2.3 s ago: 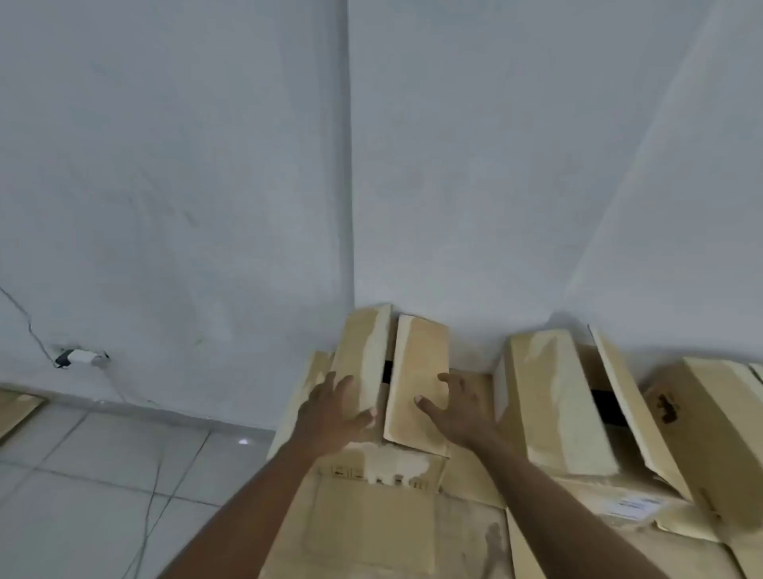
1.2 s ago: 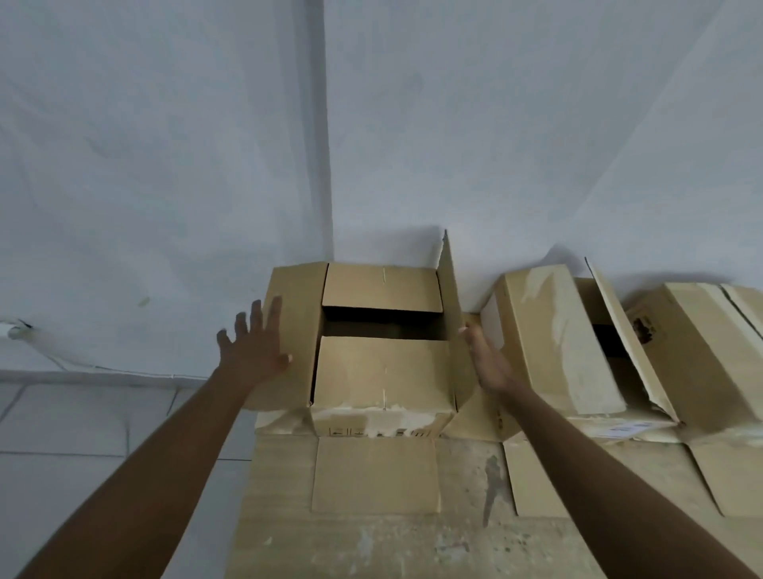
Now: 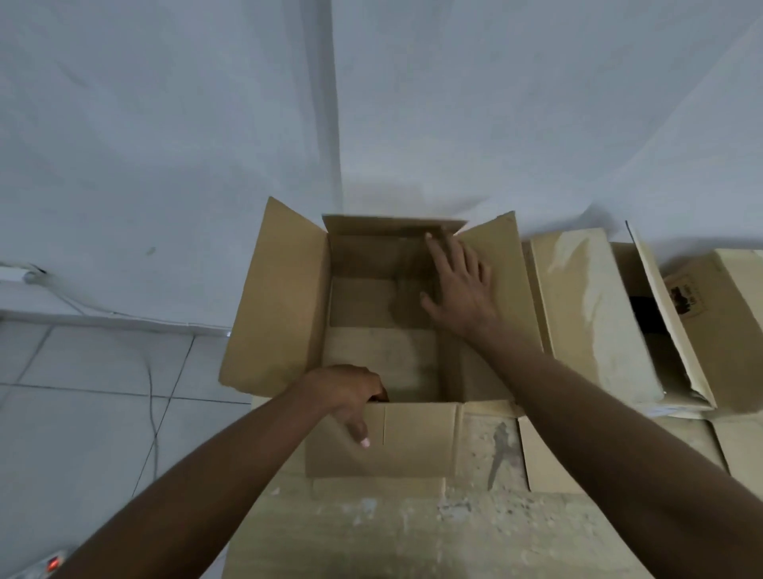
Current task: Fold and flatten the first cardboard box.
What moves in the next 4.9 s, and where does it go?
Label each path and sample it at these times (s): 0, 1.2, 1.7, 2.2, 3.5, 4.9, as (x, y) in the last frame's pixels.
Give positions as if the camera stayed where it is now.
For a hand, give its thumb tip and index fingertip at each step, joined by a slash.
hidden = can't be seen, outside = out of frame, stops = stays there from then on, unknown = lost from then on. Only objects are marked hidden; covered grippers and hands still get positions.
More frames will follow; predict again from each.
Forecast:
cardboard box with torn tape patch: (384, 340) (345, 357) (325, 373) (326, 370) (358, 292) (343, 398)
left hand: (363, 447)/(374, 415) (291, 281)/(267, 244) (312, 310)/(271, 299) (315, 375)/(304, 262) (255, 167)/(261, 129) (340, 499)/(317, 417)
right hand: (422, 297)/(433, 239) (461, 259)/(460, 259) (399, 272)/(381, 198) (369, 250)/(373, 235) (512, 297)/(446, 297) (347, 501)/(365, 403)

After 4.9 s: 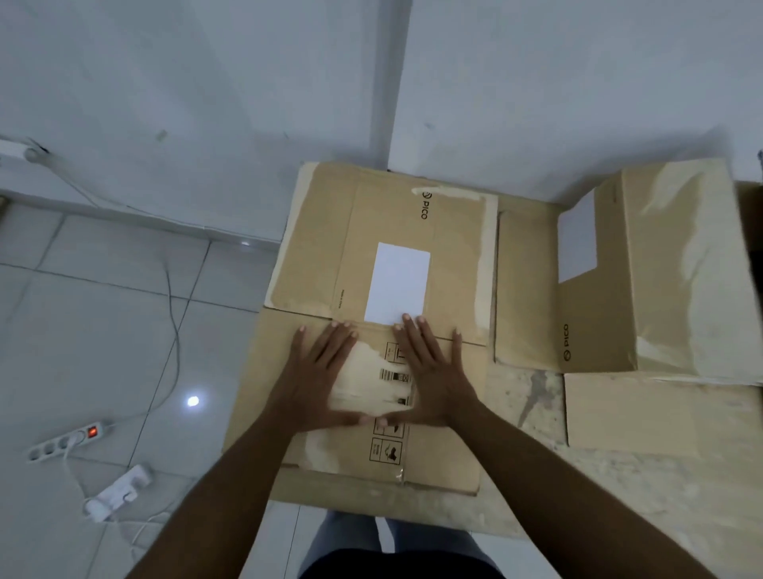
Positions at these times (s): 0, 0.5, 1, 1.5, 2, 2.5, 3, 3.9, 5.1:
cardboard box with torn tape patch: (379, 322) (379, 321) (380, 320) (378, 314) (380, 319) (379, 325) (378, 325) (379, 342) outside
left hand: (371, 421)/(349, 338) (372, 415)/(350, 335) (382, 292)/(363, 271) (396, 246)/(368, 219) (396, 250)/(370, 220) (298, 273)/(276, 265) (300, 267)/(273, 259) (294, 276)/(262, 265) outside
right hand: (379, 425)/(402, 330) (378, 419)/(402, 323) (400, 300)/(405, 286) (406, 247)/(438, 227) (408, 248)/(436, 225) (467, 314)/(501, 299) (459, 299)/(496, 293) (477, 302)/(498, 294) outside

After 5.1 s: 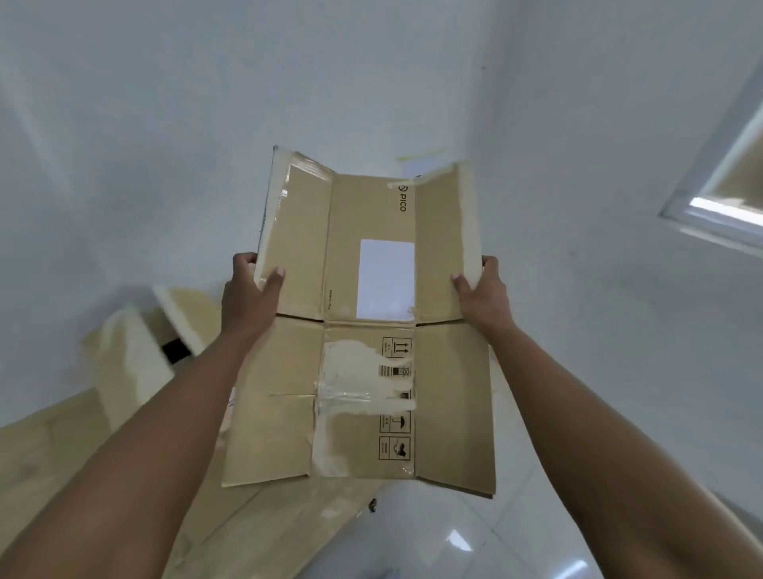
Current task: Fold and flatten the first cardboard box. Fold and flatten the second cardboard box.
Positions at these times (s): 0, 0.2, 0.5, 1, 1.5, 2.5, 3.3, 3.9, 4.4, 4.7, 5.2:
cardboard box with torn tape patch: (370, 325) (433, 291) (487, 271) (523, 259) (514, 265) (460, 350) (433, 387) (432, 389) (425, 390) stops
left hand: (281, 268)/(258, 262) (363, 239)/(345, 235) (427, 227)/(413, 225) (473, 224)/(460, 223) (471, 243)/(459, 244) (435, 350)/(425, 350) (407, 393)/(398, 394) (412, 386)/(398, 397) (439, 344)/(428, 347) (463, 285)/(454, 291) (462, 257)/(454, 262)
right hand: (456, 271)/(475, 266) (518, 249)/(533, 247) (569, 239)/(575, 239) (588, 235)/(593, 230) (557, 239)/(556, 234) (475, 319)/(471, 316) (447, 356)/(446, 352) (438, 361)/(444, 355) (451, 342)/(448, 338) (465, 290)/(460, 290) (470, 255)/(460, 256)

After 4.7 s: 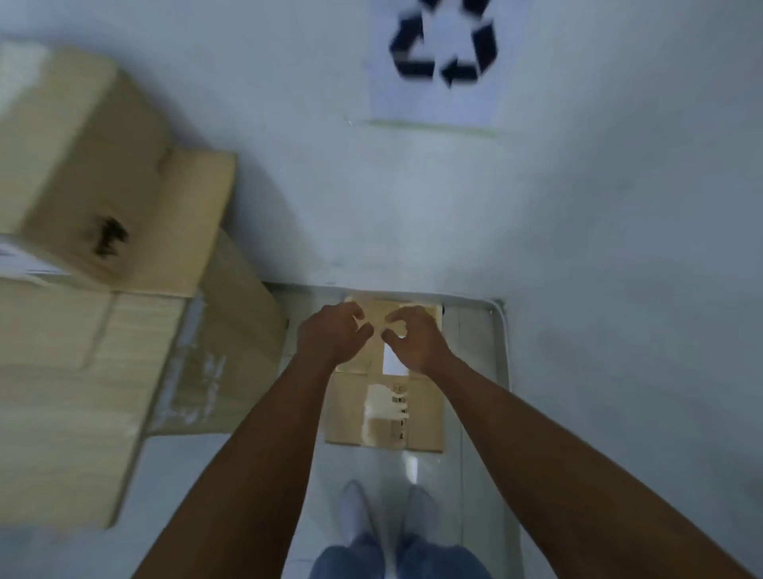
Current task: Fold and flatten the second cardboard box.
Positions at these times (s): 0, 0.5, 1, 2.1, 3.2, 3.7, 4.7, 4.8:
left hand: (375, 323)/(362, 318) outside outside outside outside outside outside outside
right hand: (381, 333)/(385, 323) (19, 317)/(54, 290) outside outside outside outside outside outside

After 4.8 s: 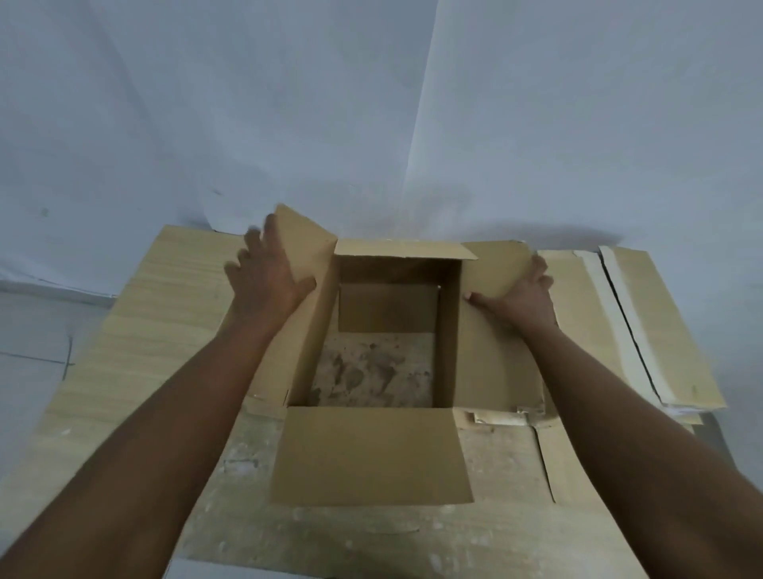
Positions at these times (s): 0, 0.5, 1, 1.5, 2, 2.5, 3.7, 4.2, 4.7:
cardboard box with barcode shipping label: (384, 349) (342, 343) (327, 341) (336, 336) (325, 316) (374, 283) (334, 382) (329, 374) (333, 372)
left hand: (313, 282)/(270, 228) (327, 276)/(295, 245) (356, 320)/(319, 266) (356, 263)/(362, 216) (353, 199)/(349, 177) (309, 109)/(322, 88) (329, 442)/(319, 393) (331, 445)/(317, 392) (341, 362)/(328, 337)
right hand: (467, 295)/(536, 259) (455, 241)/(445, 245) (389, 232)/(388, 201) (389, 232)/(396, 222) (402, 249)/(457, 236) (508, 278)/(450, 277) (338, 447)/(373, 392) (337, 444)/(371, 393) (354, 365)/(370, 348)

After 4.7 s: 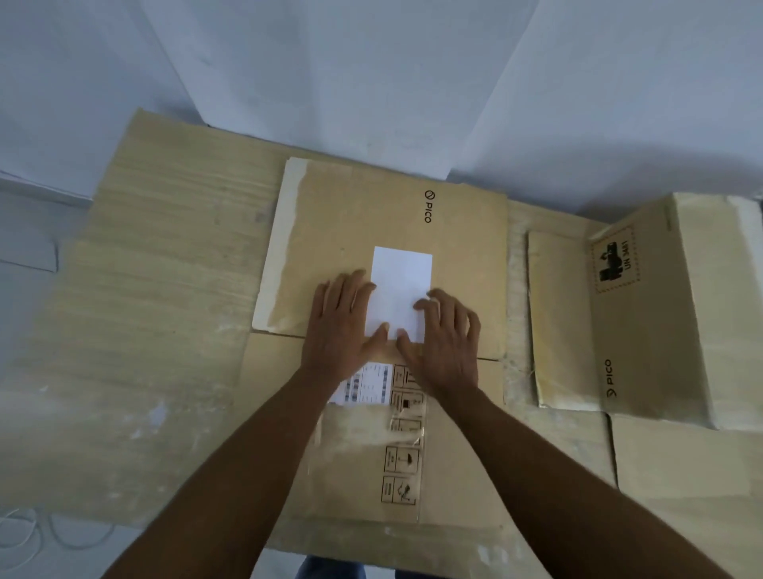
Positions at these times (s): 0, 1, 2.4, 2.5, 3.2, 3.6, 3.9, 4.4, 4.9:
cardboard box with barcode shipping label: (381, 346) (379, 341) (400, 361) (419, 365) outside outside outside outside (698, 445)
left hand: (383, 324)/(367, 289) (374, 285)/(366, 246) (298, 275)/(271, 278) (313, 274)/(284, 275) outside outside outside outside (659, 426)/(650, 406)
right hand: (401, 330)/(420, 307) (397, 288)/(421, 245) (520, 313)/(540, 308) (551, 319)/(569, 312) outside outside outside outside (745, 449)/(745, 433)

